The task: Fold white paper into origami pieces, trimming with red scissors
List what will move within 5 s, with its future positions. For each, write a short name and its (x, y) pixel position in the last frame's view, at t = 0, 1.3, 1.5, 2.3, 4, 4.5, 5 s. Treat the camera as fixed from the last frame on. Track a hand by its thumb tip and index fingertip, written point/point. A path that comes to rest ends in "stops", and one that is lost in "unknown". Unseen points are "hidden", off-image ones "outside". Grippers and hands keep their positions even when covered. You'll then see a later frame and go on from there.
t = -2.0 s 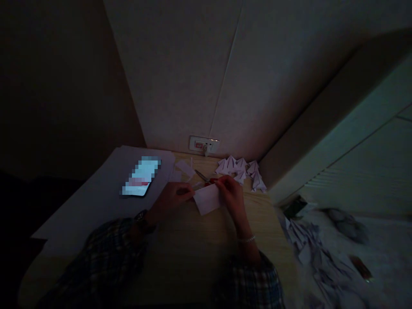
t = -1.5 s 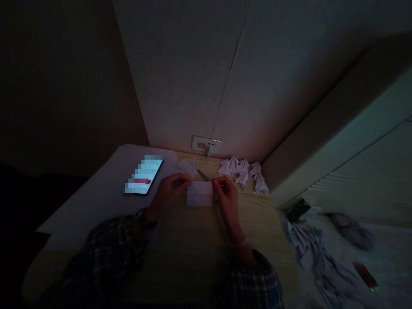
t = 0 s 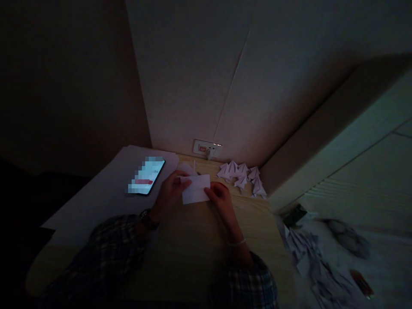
small white paper square: (196, 189) (191, 183) (191, 183) (195, 188) (198, 191) (204, 189) (202, 186)
left hand: (191, 181)/(187, 179) (187, 180)/(187, 172) (188, 180)/(187, 172) (192, 186)/(192, 175) (196, 184)/(195, 175) (199, 190)/(196, 188) (194, 184)/(191, 186)
right hand: (205, 188)/(207, 192) (207, 188)/(207, 183) (205, 189)/(206, 183) (207, 188)/(205, 189) (213, 185)/(210, 189) (219, 182)/(221, 192) unknown

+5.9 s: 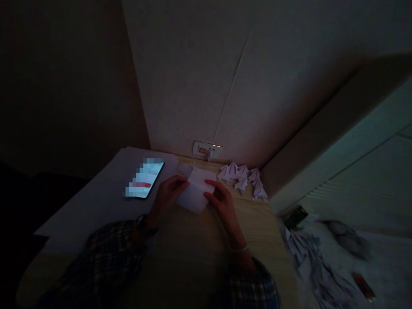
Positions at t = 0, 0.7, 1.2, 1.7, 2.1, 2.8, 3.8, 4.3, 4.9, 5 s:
small white paper square: (196, 189) (191, 198) (182, 215) (162, 270) outside hidden hidden hidden hidden hidden
left hand: (189, 182)/(187, 184) (191, 187)/(184, 182) (190, 200)/(185, 205) (158, 244)/(155, 244) outside/(163, 258) unknown
right hand: (205, 192)/(205, 182) (200, 194)/(196, 199) (192, 203)/(190, 212) (201, 251)/(194, 263) (218, 308)/outside unknown

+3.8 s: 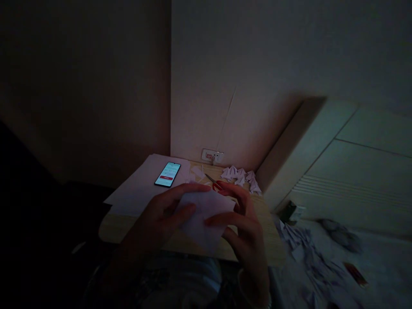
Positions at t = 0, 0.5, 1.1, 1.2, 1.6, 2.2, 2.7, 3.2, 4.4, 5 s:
small white paper square: (205, 216) (207, 218) (208, 208) (208, 207) (208, 205) (213, 200) (213, 209) (208, 210) (211, 216) (210, 214)
left hand: (199, 204)/(208, 191) (204, 214)/(216, 195) (202, 203)/(208, 184) (202, 202)/(208, 183) (199, 197)/(205, 181) (207, 204)/(211, 186) (207, 199)/(209, 181) (196, 193)/(206, 188) (199, 205)/(206, 209) (205, 209)/(209, 206)
right hand: (216, 228)/(205, 226) (219, 214)/(217, 218) (219, 223)/(213, 230) (220, 220)/(215, 227) (221, 216)/(218, 219) (232, 202)/(232, 203) (233, 200)/(244, 195) (225, 217)/(220, 198) (230, 210)/(225, 211) (220, 210)/(222, 205)

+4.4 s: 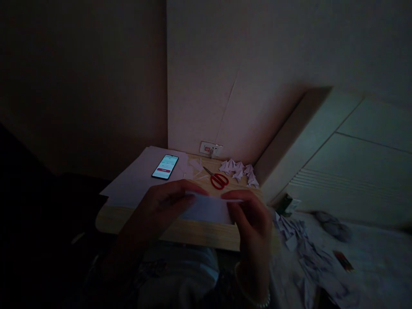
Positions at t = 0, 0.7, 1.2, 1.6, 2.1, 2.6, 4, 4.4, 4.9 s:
small white paper square: (209, 207) (207, 206) (203, 206) (202, 210) (207, 201) (199, 212) (206, 200) (208, 196) (207, 206)
left hand: (197, 196)/(203, 200) (202, 200)/(207, 198) (200, 199)/(198, 201) (203, 200)/(204, 208) (202, 198)/(198, 187) (204, 196)/(204, 200) (207, 214)/(212, 188) (203, 205)/(208, 185) (199, 195)/(204, 189)
right hand: (228, 201)/(223, 203) (218, 201)/(220, 196) (224, 198)/(224, 206) (210, 202)/(213, 212) (219, 198)/(223, 210) (211, 203)/(214, 210) (227, 193)/(226, 189) (219, 200)/(223, 181) (220, 198)/(220, 200)

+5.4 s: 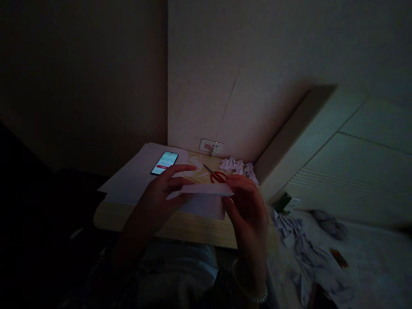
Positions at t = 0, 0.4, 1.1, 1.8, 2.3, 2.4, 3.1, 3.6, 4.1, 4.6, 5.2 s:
small white paper square: (204, 197) (205, 198) (195, 213) (204, 196) (208, 195) (208, 197) (203, 212) (202, 215) (197, 191) (208, 188) (212, 186)
left hand: (196, 193)/(196, 171) (195, 196)/(195, 169) (182, 182)/(197, 195) (194, 189)/(203, 182) (200, 194)/(208, 186) (201, 196)/(209, 187) (206, 194)/(217, 196) (209, 198)/(211, 200) (196, 182)/(191, 186) (199, 183)/(198, 177) (199, 187)/(203, 173)
right hand: (226, 196)/(229, 186) (232, 202)/(232, 199) (242, 211)/(225, 224) (236, 194)/(226, 200) (225, 191)/(223, 193) (224, 191)/(222, 194) (214, 197)/(211, 196) (213, 197)/(209, 198) (219, 206)/(227, 188) (211, 204)/(207, 189) (223, 197)/(218, 185)

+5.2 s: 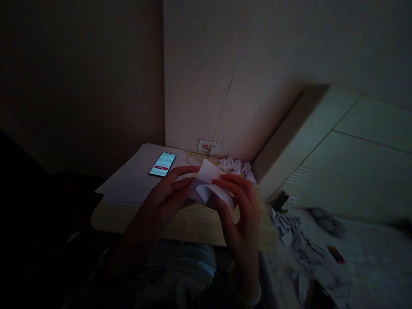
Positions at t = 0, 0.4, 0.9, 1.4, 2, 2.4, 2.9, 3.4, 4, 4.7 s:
small white paper square: (208, 185) (206, 184) (205, 185) (204, 184) (206, 192) (205, 193) (203, 193) (201, 194) (202, 185) (202, 188)
left hand: (196, 186)/(200, 172) (194, 186)/(194, 166) (191, 197)/(205, 180) (199, 190)/(206, 178) (204, 196)/(212, 193) (203, 196)/(212, 190) (206, 203)/(212, 183) (206, 202)/(210, 183) (198, 188)/(200, 183) (201, 190)/(198, 189)
right hand: (219, 196)/(214, 184) (220, 194)/(218, 181) (223, 195)/(214, 192) (213, 199)/(208, 195) (213, 196)/(212, 203) (212, 196)/(214, 203) (213, 194)/(216, 200) (210, 194)/(214, 198) (218, 194)/(218, 193) (219, 198)/(213, 202)

